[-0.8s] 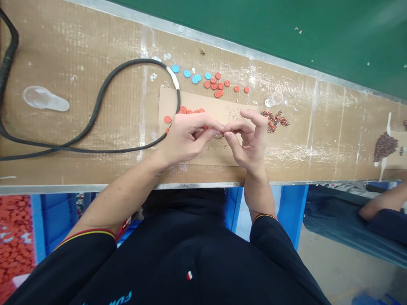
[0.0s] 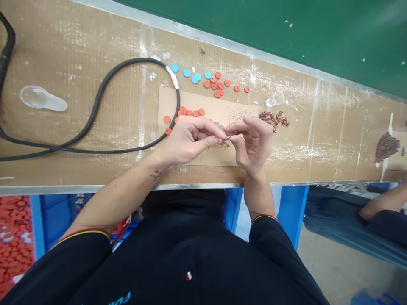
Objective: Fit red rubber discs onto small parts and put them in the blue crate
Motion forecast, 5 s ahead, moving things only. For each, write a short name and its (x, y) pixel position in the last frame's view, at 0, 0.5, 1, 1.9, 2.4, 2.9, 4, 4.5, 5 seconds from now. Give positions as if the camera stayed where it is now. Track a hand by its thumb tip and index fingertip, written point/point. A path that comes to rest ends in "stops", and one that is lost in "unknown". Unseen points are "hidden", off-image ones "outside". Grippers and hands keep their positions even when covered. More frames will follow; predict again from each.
small copper and red wired part: (227, 137) (228, 134) (224, 133) (229, 141) (229, 141) (223, 142) (226, 150) (230, 146) (232, 146)
left hand: (230, 141)/(225, 141) (227, 139)/(222, 134) (224, 135)/(217, 133) (227, 144)/(221, 142) (226, 143)/(224, 147) (225, 144)/(220, 127) (226, 145)/(217, 138) (227, 154)/(219, 143) (230, 155)/(220, 147)
right hand: (229, 142)/(240, 119) (226, 138)/(230, 135) (223, 142)/(224, 139) (233, 145)/(231, 136) (226, 144)/(228, 142) (242, 142)/(226, 131) (221, 157)/(224, 150) (228, 154)/(229, 147) (231, 152)/(230, 146)

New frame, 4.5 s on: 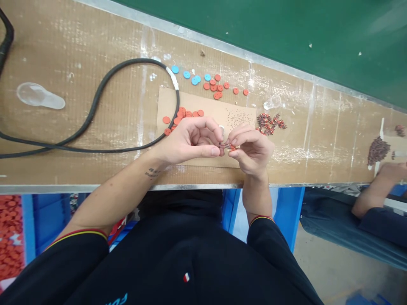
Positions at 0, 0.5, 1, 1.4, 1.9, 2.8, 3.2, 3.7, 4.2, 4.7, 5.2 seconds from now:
small copper and red wired part: (229, 147) (230, 147) (234, 137) (235, 129) (226, 133) stops
left hand: (225, 155)/(217, 144) (228, 155)/(219, 148) (224, 140)/(211, 136) (175, 98)/(168, 86) (195, 104)/(180, 93) (197, 99)/(190, 93) (192, 95)/(188, 90) (193, 97)/(189, 94) (187, 94)/(188, 89) stops
right hand: (227, 155)/(228, 147) (230, 153)/(229, 147) (236, 142)/(232, 136) (235, 130)/(232, 129) (227, 134)/(220, 134) stops

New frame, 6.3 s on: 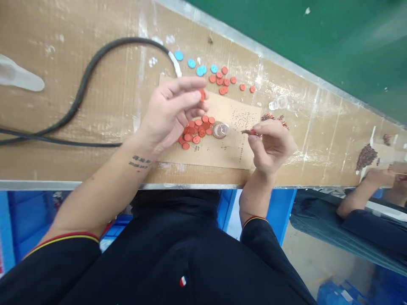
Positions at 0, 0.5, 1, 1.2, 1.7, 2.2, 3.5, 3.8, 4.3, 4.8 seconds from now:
small copper and red wired part: (249, 132) (280, 133) (277, 136) (275, 134) (272, 132) (255, 130) (235, 129) (235, 129) (234, 130) (231, 132)
red rubber disc: (202, 95) (221, 120) (226, 124) (225, 124) (225, 124) (225, 125) (226, 127) stops
left hand: (206, 92)/(202, 86) (227, 129)/(222, 112) (229, 133)/(224, 118) (231, 134)/(226, 119) (231, 133)/(227, 117) (227, 124)/(221, 118) (231, 135)/(222, 128) (232, 133)/(221, 130) (231, 134)/(220, 131) (234, 140)/(220, 133)
right hand: (250, 135)/(251, 133) (283, 134)/(283, 133) (279, 137)/(282, 140) (276, 137)/(279, 138) (270, 135)/(275, 135) (252, 135)/(256, 124) (231, 133)/(237, 132) (231, 134)/(236, 133) (228, 135)/(237, 132) (228, 137)/(233, 137)

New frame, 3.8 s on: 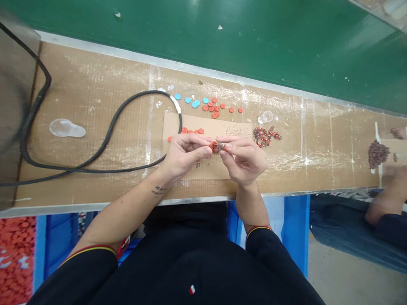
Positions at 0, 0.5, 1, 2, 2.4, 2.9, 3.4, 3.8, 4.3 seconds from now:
small copper and red wired part: (221, 147) (221, 147) (219, 149) (223, 148) (225, 151) (226, 153) (225, 152) (222, 146) (220, 146)
left hand: (217, 151)/(211, 148) (217, 151)/(210, 150) (221, 156)/(211, 150) (217, 154)/(215, 148) (218, 156)/(216, 152) (217, 158)/(219, 153) (216, 158)/(218, 151) (215, 154)/(217, 146) (214, 151)/(218, 147)

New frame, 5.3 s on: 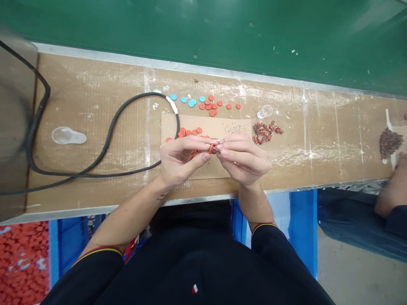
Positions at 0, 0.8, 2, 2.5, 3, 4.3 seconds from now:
small copper and red wired part: (216, 149) (218, 149) (276, 183) (276, 181) hidden hidden
red rubber disc: (211, 149) (212, 149) (274, 181) (275, 178) hidden hidden
right hand: (216, 153)/(215, 155) (219, 154)/(219, 148) (275, 182)/(275, 178) (274, 180)/(274, 176) (303, 201)/(311, 197) (256, 132)/(253, 123)

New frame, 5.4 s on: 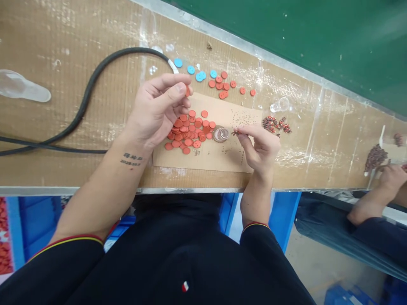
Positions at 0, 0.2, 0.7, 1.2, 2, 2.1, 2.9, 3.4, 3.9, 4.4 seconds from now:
left hand: (186, 85)/(187, 82) (188, 86)/(187, 81) (190, 83)/(186, 83) (190, 84)/(186, 82) (188, 83)/(185, 81) (187, 83)/(186, 81) (192, 85)/(188, 82) (192, 87)/(187, 83) (191, 86)/(187, 82) (192, 93)/(187, 78)
right hand: (240, 134)/(232, 131) (236, 135)/(230, 134) (233, 138)/(227, 140) (236, 140)/(228, 142) (235, 137)/(229, 138) (235, 137)/(228, 139) (236, 136)/(229, 139) (234, 137)/(227, 138) (235, 136)/(228, 139) (245, 138)/(245, 137)

